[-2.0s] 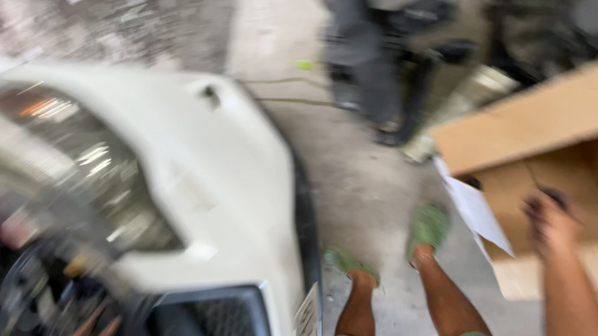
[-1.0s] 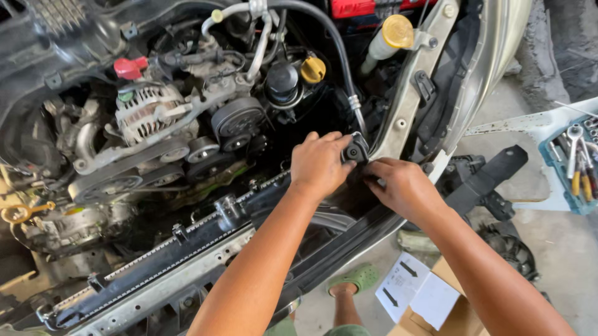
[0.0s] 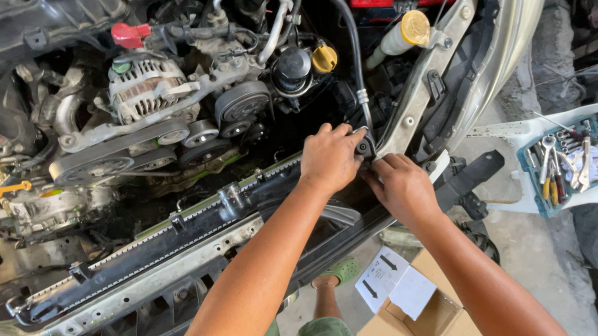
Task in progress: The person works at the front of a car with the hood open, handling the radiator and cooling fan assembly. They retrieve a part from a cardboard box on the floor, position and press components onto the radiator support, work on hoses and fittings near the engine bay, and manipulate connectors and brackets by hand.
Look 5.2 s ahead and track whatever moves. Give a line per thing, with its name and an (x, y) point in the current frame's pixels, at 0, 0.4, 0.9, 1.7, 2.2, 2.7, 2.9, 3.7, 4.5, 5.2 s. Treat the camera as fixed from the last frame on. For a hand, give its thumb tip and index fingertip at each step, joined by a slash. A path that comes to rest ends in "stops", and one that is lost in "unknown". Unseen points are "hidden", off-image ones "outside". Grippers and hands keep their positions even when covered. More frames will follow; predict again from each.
left hand: (359, 160)/(363, 131) (361, 160)/(366, 130) (361, 159)/(367, 132) (364, 159)/(368, 131) (363, 160)/(367, 131) (364, 160)/(367, 131) (364, 159)/(368, 131) (359, 155)/(365, 129) (355, 149)/(359, 131) (355, 151)/(358, 130)

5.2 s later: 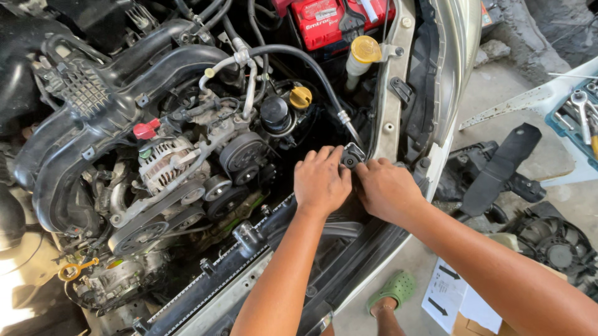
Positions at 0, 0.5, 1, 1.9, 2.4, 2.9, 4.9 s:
right hand: (361, 188)/(366, 182) (360, 185)/(363, 181) (364, 185)/(364, 175) (364, 190)/(364, 177) (354, 184)/(363, 174) (356, 181)/(365, 171) outside

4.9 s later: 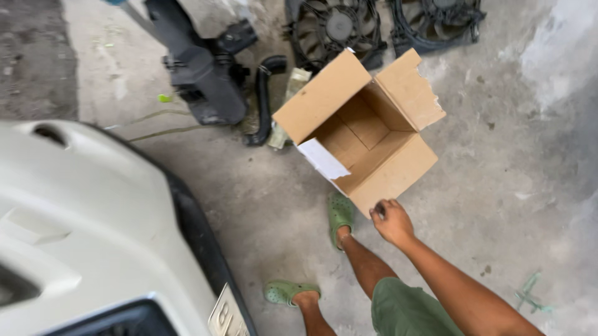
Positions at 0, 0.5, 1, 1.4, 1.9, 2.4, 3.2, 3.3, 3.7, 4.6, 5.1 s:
black radiator bracket with rubber bushing: hidden (326, 147) (314, 145) (319, 143) (326, 139) (347, 130) outside outside outside outside outside
right hand: (369, 209)/(375, 210) (322, 148)/(336, 137) (305, 142)/(309, 135) (293, 122)/(303, 118) (314, 130)/(315, 132) (337, 138)/(337, 131) outside outside outside outside outside

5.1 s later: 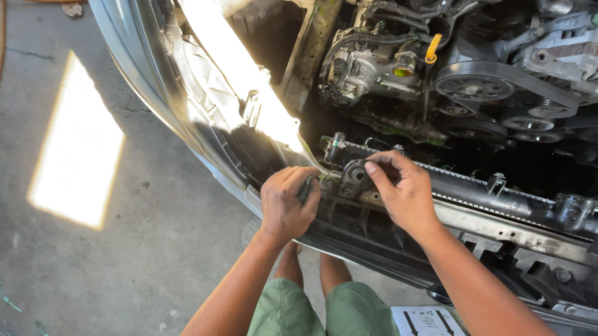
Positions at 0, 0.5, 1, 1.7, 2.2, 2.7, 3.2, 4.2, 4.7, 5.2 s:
left hand: (314, 183)/(316, 175) (342, 168)/(341, 153) (350, 171)/(346, 163) (349, 169)/(340, 161) (351, 168)/(343, 161) (347, 168)/(334, 168) (348, 167)/(329, 177) (338, 205)/(354, 182) (351, 199)/(353, 194) (362, 198)/(364, 190)
right hand: (369, 167)/(369, 163) (373, 163)/(373, 160) (367, 161)/(367, 159) (362, 156)/(365, 154) (364, 156)/(369, 153) (362, 154)/(367, 154) (357, 179)/(360, 149) stops

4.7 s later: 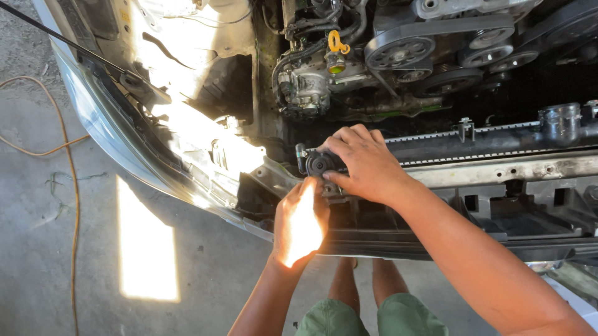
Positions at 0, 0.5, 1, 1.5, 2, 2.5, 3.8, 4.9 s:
left hand: (321, 199)/(321, 193) (333, 194)/(330, 186) (332, 201)/(329, 186) (334, 199)/(323, 190) (336, 199)/(324, 192) (334, 201)/(322, 196) (312, 201)/(290, 175) (315, 187)/(296, 170)
right hand: (328, 179)/(323, 153) (328, 179)/(323, 153) (328, 179)/(324, 152) (330, 179)/(325, 153) (329, 179)/(323, 152) (331, 179)/(323, 152) (335, 187)/(338, 183) (335, 197)/(341, 197)

